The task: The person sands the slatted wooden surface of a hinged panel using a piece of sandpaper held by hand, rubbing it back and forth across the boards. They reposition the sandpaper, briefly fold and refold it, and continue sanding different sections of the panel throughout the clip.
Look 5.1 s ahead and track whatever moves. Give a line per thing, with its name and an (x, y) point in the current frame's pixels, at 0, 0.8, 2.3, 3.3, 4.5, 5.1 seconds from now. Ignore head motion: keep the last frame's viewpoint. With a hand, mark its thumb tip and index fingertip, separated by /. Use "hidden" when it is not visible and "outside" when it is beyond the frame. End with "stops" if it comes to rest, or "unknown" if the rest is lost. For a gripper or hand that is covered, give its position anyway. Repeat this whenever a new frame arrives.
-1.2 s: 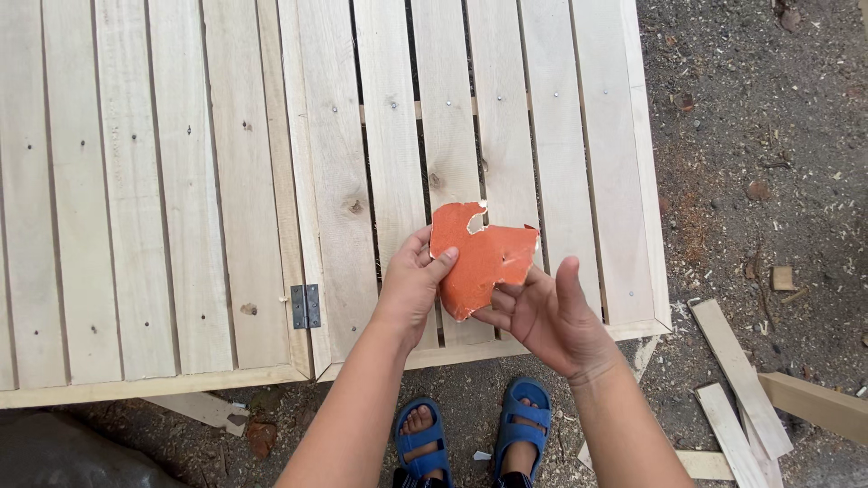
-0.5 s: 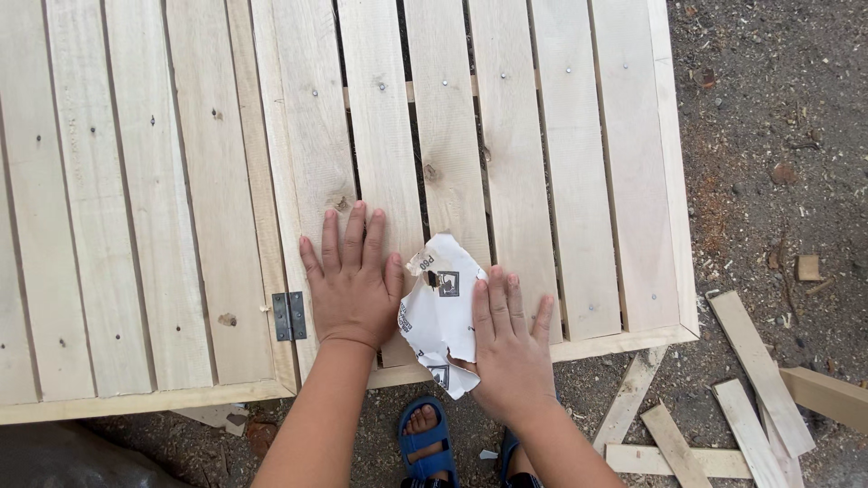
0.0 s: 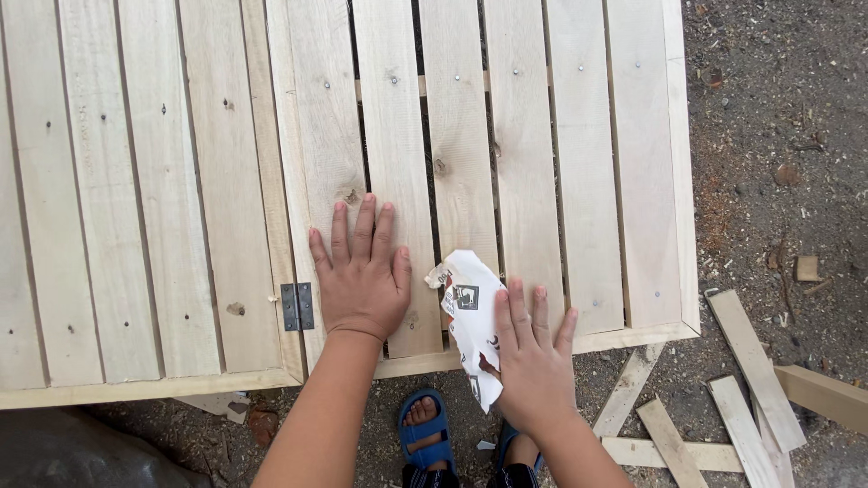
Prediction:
torn orange sandpaper with white backing: (477, 325) (478, 125) (502, 213) (479, 161) (495, 114) (505, 125)
left hand: (403, 251)/(386, 203) (412, 197)/(388, 150) (415, 213)/(393, 164) (408, 205)/(383, 157) (402, 205)/(373, 156) (409, 202)/(379, 152)
right hand: (480, 355)/(507, 287) (467, 169)/(501, 108) (481, 251)/(476, 194) (452, 196)/(464, 140) (467, 145)/(514, 91) (539, 200)/(532, 192)

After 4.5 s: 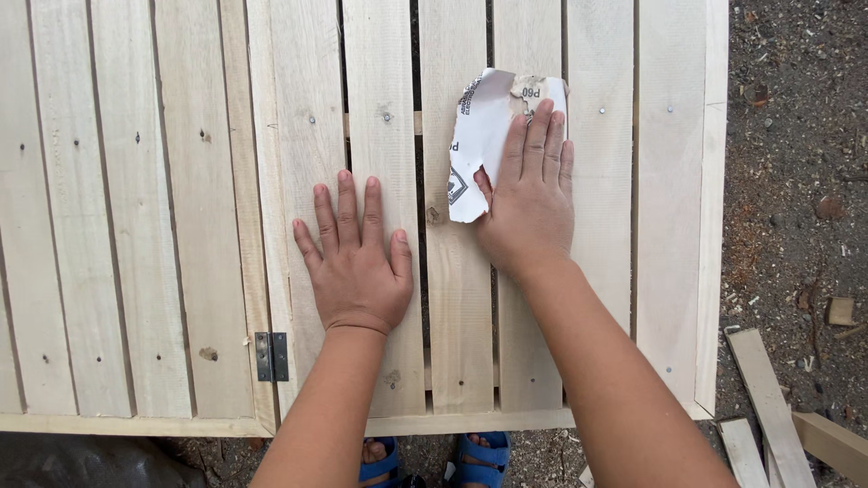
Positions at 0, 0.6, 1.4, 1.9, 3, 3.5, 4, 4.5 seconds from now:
torn orange sandpaper with white backing: (506, 142) (515, 158) (515, 132) (468, 263) (450, 363) (450, 345) (445, 284) (443, 280)
left hand: (399, 234)/(369, 179) (406, 231)/(376, 176) (410, 236)/(381, 181) (397, 226)/(372, 177) (386, 291)/(360, 238) (390, 284)/(365, 231) (410, 332)/(432, 296) (428, 347)/(443, 338)
right hand: (473, 175)/(529, 117) (548, 244)/(541, 233) (484, 189)/(533, 122) (441, 310)/(430, 255) (427, 391)/(452, 337) (422, 385)/(420, 333) (425, 333)/(423, 290) (443, 338)/(443, 255)

